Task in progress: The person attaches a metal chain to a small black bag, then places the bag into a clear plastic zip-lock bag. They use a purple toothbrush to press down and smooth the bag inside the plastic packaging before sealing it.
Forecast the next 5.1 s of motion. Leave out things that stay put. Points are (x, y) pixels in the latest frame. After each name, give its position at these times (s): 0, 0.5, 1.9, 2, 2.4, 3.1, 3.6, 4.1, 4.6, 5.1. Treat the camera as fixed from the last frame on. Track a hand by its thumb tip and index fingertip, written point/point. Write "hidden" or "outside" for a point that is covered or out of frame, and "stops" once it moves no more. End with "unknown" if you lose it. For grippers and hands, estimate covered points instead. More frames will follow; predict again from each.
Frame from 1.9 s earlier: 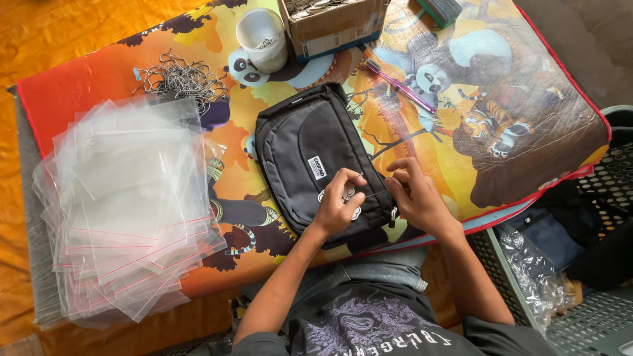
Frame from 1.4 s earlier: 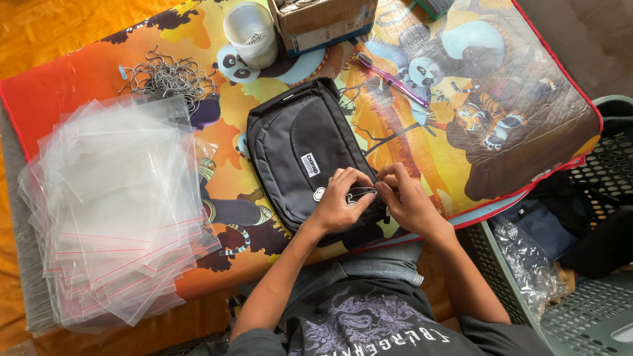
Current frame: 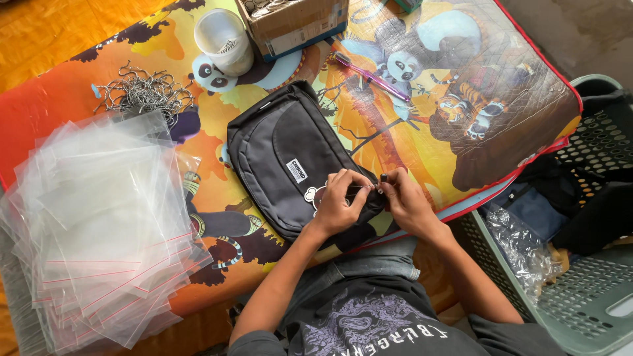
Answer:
right hand: (386, 183)/(385, 184) (386, 182)/(386, 183) (383, 175)/(381, 176) (383, 175)/(381, 175) (380, 177)/(377, 176) (381, 177)/(379, 177) (379, 178)/(376, 178) (375, 181)/(381, 168) (381, 196)/(385, 191) (379, 196)/(380, 198)

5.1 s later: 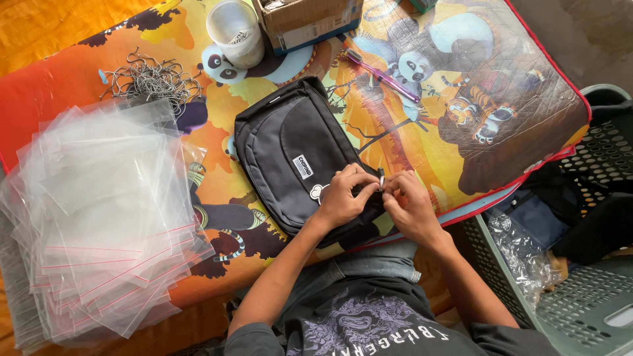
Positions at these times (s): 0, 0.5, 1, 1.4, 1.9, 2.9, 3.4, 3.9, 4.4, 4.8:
right hand: (385, 194)/(386, 196) (396, 182)/(395, 188) (381, 179)/(380, 175) (381, 183)/(381, 172) (377, 176)/(376, 170) (377, 180)/(375, 179) (375, 182)/(374, 184) stops

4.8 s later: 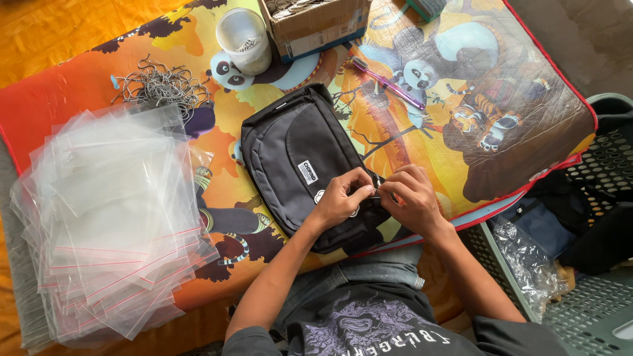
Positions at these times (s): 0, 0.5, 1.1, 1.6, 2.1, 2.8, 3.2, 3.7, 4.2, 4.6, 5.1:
bear tag with metal chain: (324, 199) (325, 199) (326, 199) (324, 198) (323, 198) (323, 199) (323, 199) (324, 198) (323, 199) (324, 199) (338, 201)
left hand: (372, 187)/(375, 188) (369, 186)/(366, 192) (368, 190)/(368, 194) (371, 191)/(371, 191) (370, 188)/(371, 190) (371, 188)/(369, 189) (372, 189)/(369, 192) (371, 187)/(369, 191) (371, 188)/(368, 195) (370, 188)/(368, 194) (357, 203)/(361, 203)
right hand: (381, 186)/(383, 190) (382, 186)/(384, 190) (383, 186)/(385, 191) (380, 186)/(379, 192) (375, 189)/(377, 190) (378, 187)/(380, 192) (377, 187)/(378, 190) (378, 190)/(377, 190) (382, 189)/(379, 191) (385, 192)/(384, 193) (319, 151)/(323, 139)

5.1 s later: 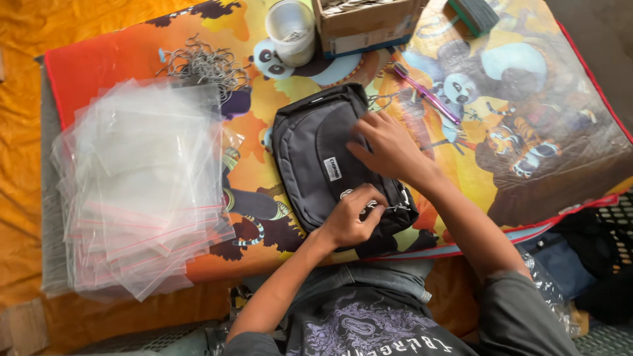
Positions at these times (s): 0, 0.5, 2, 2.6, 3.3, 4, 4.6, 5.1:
small black bag: (336, 163) (345, 163) (478, 125) stops
bear tag with metal chain: (360, 202) (440, 94) stops
clear zip-lock bag: hidden hidden hidden (170, 174) (160, 186) (179, 178) (261, 173) (322, 159)
left hand: (383, 205)/(387, 206) (361, 268)/(359, 233) (298, 171)/(301, 152) (159, 224)/(155, 206) (191, 227)/(164, 204) (195, 214)/(184, 198) (191, 211)/(183, 197) (281, 210)/(280, 194)
right hand: (351, 148)/(357, 137) (343, 122)/(361, 88) (393, 162)/(412, 153) (193, 218)/(176, 194) (216, 214)/(202, 205) (233, 207)/(234, 208) (331, 204)/(329, 204) (394, 201)/(393, 201)

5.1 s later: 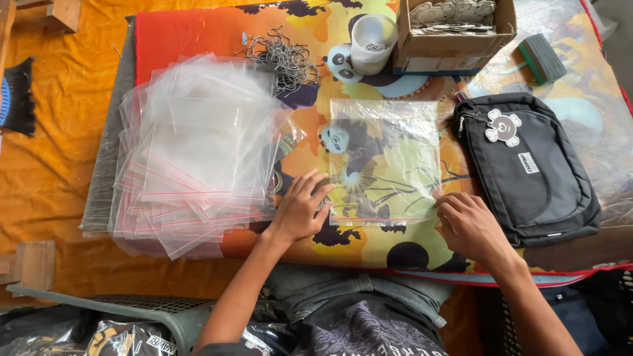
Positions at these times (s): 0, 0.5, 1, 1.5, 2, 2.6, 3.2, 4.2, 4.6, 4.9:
clear zip-lock bag: (384, 162) (391, 161) (408, 171) (404, 168) (395, 172) (411, 175) (406, 176) (398, 174) (395, 167) (396, 161)
purple toothbrush: (460, 97) (460, 97) (460, 97) (460, 97) (460, 97) (445, 91) (420, 81) (413, 171) (384, 165) (368, 209)
left hand: (332, 203)/(334, 187) (351, 202)/(354, 188) (353, 215)/(360, 184) (354, 221)/(365, 187) (363, 191)/(366, 169) (363, 177)/(358, 131) (363, 177)/(359, 131) (361, 174)/(361, 133) (352, 152)/(358, 128) (350, 144)/(358, 121)
right hand: (443, 218)/(443, 217) (435, 220)/(441, 214) (395, 165)/(396, 156) (383, 132)/(380, 101) (370, 153)/(352, 115) (450, 101)/(468, 98) (411, 88)/(402, 78) (411, 174)/(404, 164) (399, 180)/(397, 172) (384, 224)/(377, 218)

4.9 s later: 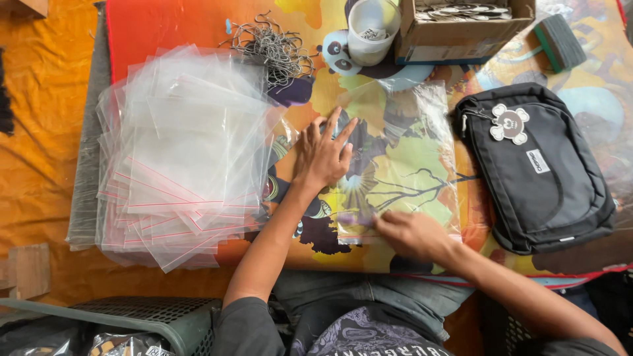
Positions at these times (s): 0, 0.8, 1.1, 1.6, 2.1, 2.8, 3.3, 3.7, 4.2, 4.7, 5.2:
clear zip-lock bag: (398, 165) (399, 167) (400, 166) (405, 180) (397, 177) (395, 166) (398, 164) (402, 167) stops
purple toothbrush: (368, 220) (377, 191) (367, 223) (368, 182) (365, 91) (356, 83) (379, 96) (374, 147) (384, 145) (401, 130) (402, 128)
left hand: (348, 147)/(356, 122) (346, 149)/(356, 125) (345, 151)/(355, 125) (354, 198)/(345, 141) (355, 200)/(357, 165) (356, 202)/(353, 166) (355, 201)/(350, 165) (355, 200)/(350, 162) (356, 202)/(352, 161) (357, 202)/(354, 159) (357, 202)/(356, 154)
right hand: (386, 234)/(378, 227) (400, 202)/(387, 197) (388, 231)/(376, 226) (388, 190)/(373, 185) (379, 100)/(376, 95) (369, 96)/(367, 91) (390, 111)/(387, 105) (391, 164)/(383, 157) (401, 164)/(396, 153) (412, 149)/(405, 132) (411, 155)/(403, 140)

